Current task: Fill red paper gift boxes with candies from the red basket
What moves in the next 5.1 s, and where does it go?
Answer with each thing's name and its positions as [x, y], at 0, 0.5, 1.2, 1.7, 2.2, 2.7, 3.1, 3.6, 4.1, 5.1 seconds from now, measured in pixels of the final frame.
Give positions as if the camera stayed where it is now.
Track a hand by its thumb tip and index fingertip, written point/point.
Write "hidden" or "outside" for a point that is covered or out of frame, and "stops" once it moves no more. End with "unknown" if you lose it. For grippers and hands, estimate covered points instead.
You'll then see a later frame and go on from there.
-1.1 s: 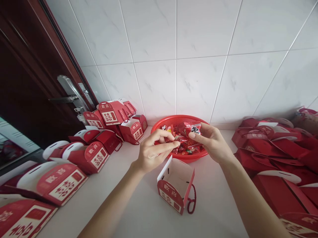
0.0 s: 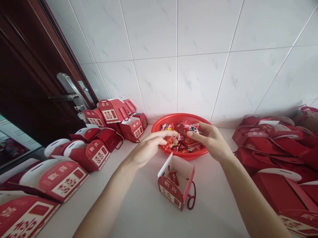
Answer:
red candy packet with black character: [192, 128] [189, 131] [188, 134] [192, 132] [188, 136] [189, 131] [191, 129] [192, 130] stops
orange-red wrapped candy: hidden [176, 141] [177, 142] [174, 181] stops
dark red candy with white circle: hidden hidden hidden hidden [178, 139] [174, 133] [175, 133] [177, 134] [176, 135] [175, 136]
left hand: [167, 142]/[180, 135] [177, 146]/[177, 132] [177, 146]/[179, 133] [176, 166]/[186, 153] [173, 136]/[171, 126] [173, 134]/[169, 122] [173, 131]/[173, 127] [173, 133]/[175, 129] [173, 133]/[175, 129] [170, 132]/[171, 130]
right hand: [187, 131]/[185, 131] [184, 135]/[184, 135] [181, 141]/[183, 138] [185, 137]/[186, 135] [183, 144]/[181, 138] [184, 138]/[181, 132] [185, 137]/[182, 130] [186, 138]/[183, 130] [185, 138]/[182, 131] [187, 138]/[186, 133]

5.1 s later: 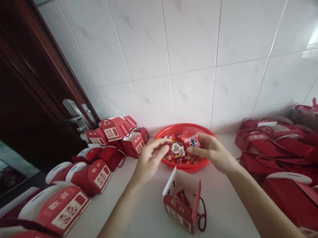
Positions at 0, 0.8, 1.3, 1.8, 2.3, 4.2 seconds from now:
red paper gift box: [182, 202] [182, 202] [182, 202] [182, 200] [183, 207] [184, 213]
red candy packet with black character: [192, 141] [182, 149] [178, 153] [184, 159] hidden hidden
dark red candy with white circle: [175, 149] [188, 200] [188, 200] [188, 200] hidden hidden
left hand: [171, 144]/[172, 142] [176, 155]/[180, 150] [178, 151]/[176, 146] [178, 183]/[172, 194] [171, 223]/[178, 196] [178, 225]/[180, 199]

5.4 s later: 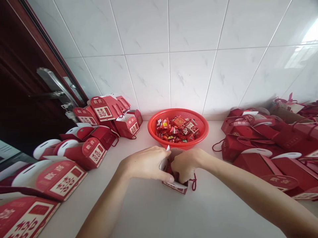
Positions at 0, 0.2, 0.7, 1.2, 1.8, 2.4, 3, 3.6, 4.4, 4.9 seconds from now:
left hand: [172, 182]/[171, 167] [171, 181]/[169, 170] [171, 181]/[170, 171] [171, 181]/[172, 167] [173, 179]/[165, 168] [181, 175]/[179, 163] [175, 173]/[171, 175] [174, 169]/[166, 168] [173, 164]/[171, 161] [174, 167]/[170, 159]

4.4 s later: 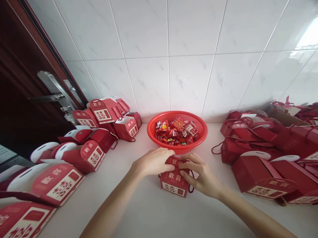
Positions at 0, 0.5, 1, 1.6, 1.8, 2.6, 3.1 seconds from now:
red paper gift box: [175, 177] [175, 177] [176, 176] [179, 176] [182, 174] [190, 170] [194, 177]
left hand: [172, 167]/[170, 164] [173, 170]/[169, 162] [174, 169]/[168, 162] [177, 150]/[176, 146] [179, 148]/[179, 138] [191, 166]/[185, 142] [189, 170]/[193, 162]
right hand: [183, 169]/[178, 169] [185, 168]/[186, 164] [195, 152]/[193, 149] [183, 160]/[179, 155] [184, 157]/[180, 153] [188, 154]/[185, 147] [188, 164]/[184, 153]

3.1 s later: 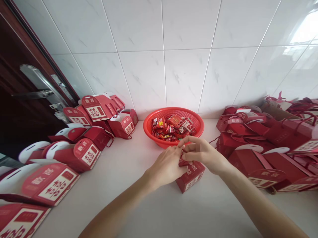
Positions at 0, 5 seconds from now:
right hand: [184, 159]/[181, 148] [173, 199]/[175, 200]

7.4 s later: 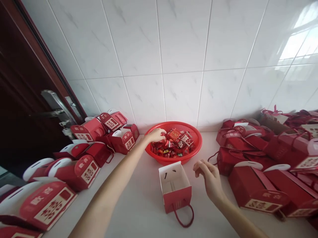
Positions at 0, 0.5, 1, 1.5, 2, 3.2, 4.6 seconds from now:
left hand: [165, 137]/[167, 134] [178, 142]/[177, 131] [173, 141]/[171, 142] [179, 151]/[175, 148] [173, 153]/[176, 150] [177, 134]/[182, 130] [175, 128]/[174, 127]
right hand: [197, 159]/[196, 172] [188, 168]/[190, 183] [187, 171]/[190, 184] [186, 171]/[189, 183] [185, 173]/[189, 184] [180, 129]/[181, 129] [179, 133]/[179, 131]

